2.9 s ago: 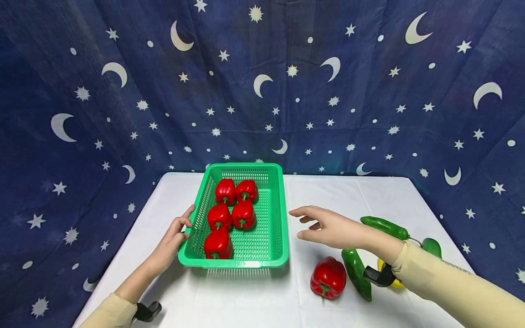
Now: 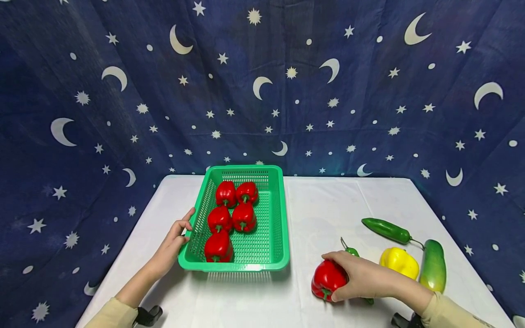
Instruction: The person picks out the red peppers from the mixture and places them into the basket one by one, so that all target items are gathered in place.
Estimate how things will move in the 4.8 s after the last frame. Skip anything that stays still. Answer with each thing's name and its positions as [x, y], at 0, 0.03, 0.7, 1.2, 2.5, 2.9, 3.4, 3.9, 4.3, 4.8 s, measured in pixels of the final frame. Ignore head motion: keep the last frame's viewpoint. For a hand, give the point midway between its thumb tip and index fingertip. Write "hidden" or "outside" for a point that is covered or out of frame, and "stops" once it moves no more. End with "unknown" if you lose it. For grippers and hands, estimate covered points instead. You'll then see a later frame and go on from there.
red bell pepper: [330, 281] [330, 281] [328, 277] [324, 269] stops
right hand: [329, 281] [329, 281] [327, 277] [323, 270] stops

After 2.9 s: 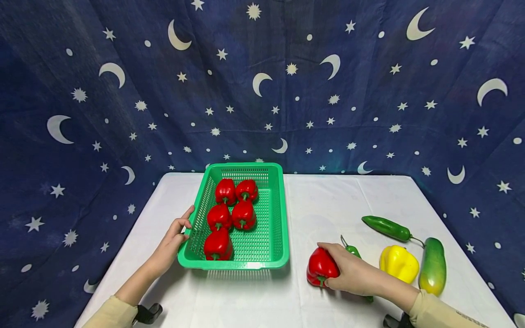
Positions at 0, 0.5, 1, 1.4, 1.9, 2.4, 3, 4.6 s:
red bell pepper: [324, 267] [323, 267] [324, 267] [324, 266] [323, 266] [327, 242] [325, 224] [276, 208]

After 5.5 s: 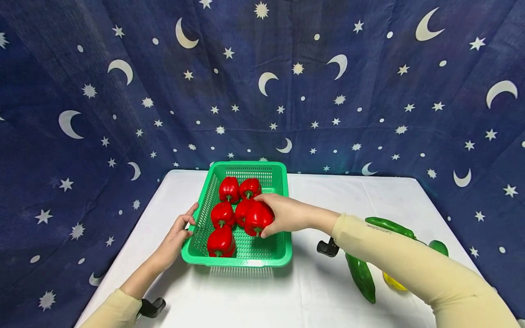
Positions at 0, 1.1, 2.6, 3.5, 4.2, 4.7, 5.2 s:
red bell pepper: [259, 219] [255, 239] [254, 241] [249, 242] stops
right hand: [259, 217] [255, 241] [256, 244] [255, 242] [255, 225] [281, 206] [328, 202]

